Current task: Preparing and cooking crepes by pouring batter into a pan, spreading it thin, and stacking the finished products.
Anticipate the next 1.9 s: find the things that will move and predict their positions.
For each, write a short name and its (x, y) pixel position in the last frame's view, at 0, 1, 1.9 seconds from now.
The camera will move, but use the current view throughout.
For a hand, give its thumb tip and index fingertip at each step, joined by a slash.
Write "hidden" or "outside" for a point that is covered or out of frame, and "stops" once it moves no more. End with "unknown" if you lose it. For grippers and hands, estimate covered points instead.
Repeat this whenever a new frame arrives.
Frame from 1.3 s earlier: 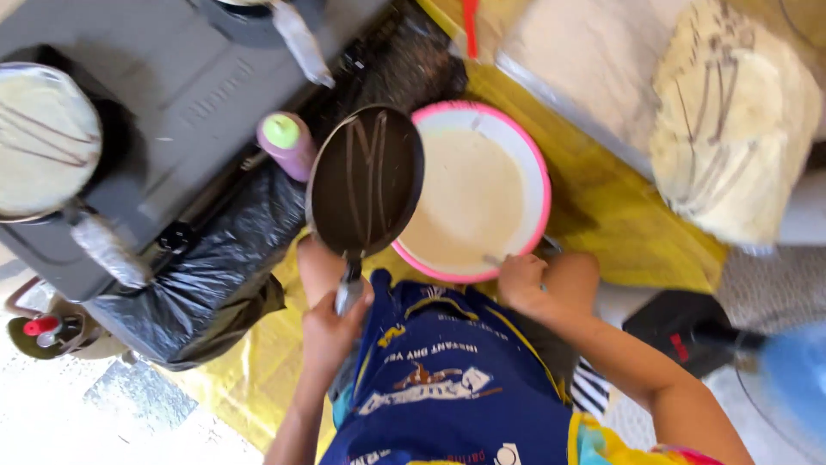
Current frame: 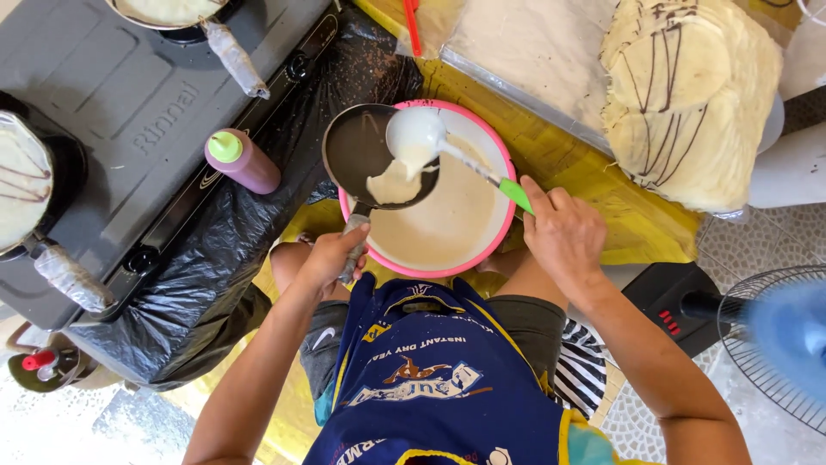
small black frying pan: (379, 160) (435, 191) (409, 187)
ladle with green handle: (454, 155) (464, 170) (508, 177)
left hand: (369, 226)/(367, 250) (407, 229)/(401, 254) (385, 259)/(367, 270)
right hand: (536, 211)/(524, 184) (522, 230)/(523, 201) (550, 234)/(556, 212)

